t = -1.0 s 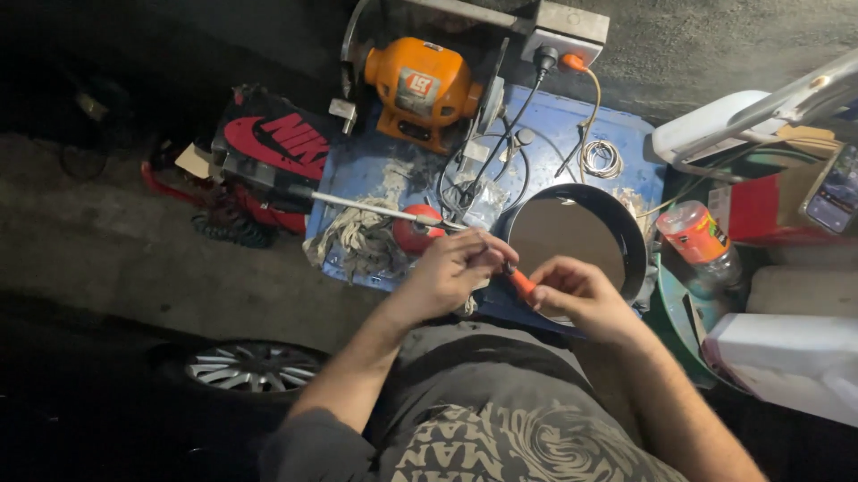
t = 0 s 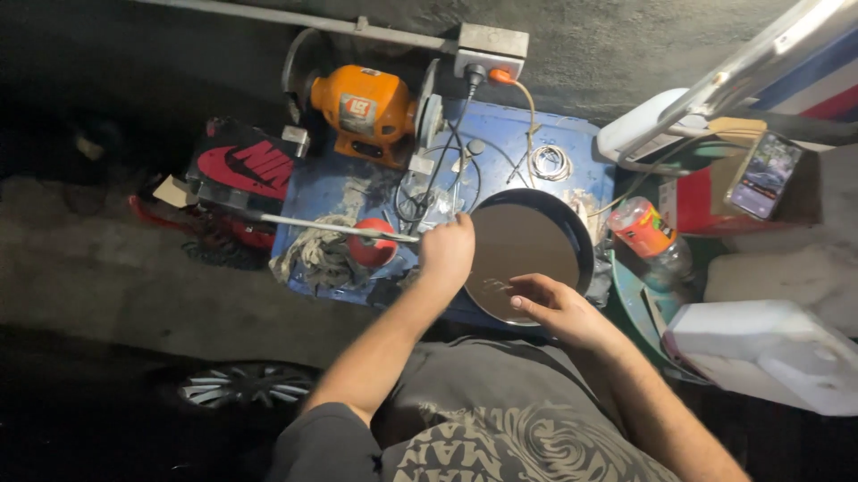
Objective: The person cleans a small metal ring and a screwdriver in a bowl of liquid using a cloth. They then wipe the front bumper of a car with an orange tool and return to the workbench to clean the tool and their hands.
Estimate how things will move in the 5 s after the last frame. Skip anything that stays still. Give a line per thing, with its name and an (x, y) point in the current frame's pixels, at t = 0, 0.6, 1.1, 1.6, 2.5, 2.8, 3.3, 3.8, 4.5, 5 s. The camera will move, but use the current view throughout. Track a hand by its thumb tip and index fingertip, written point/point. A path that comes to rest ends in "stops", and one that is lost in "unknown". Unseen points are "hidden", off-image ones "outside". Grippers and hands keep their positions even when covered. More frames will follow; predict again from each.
left hand: (459, 229)/(458, 217) (492, 315)/(467, 217) (515, 325)/(491, 211) (590, 331)/(569, 221) (580, 330)/(569, 225) (589, 328)/(573, 225) (580, 326)/(565, 221) (561, 330)/(547, 226) (513, 312)/(496, 220) (488, 298)/(473, 218)
right hand: (509, 300)/(510, 281) (680, 332)/(670, 228) (672, 319)/(637, 219) unknown

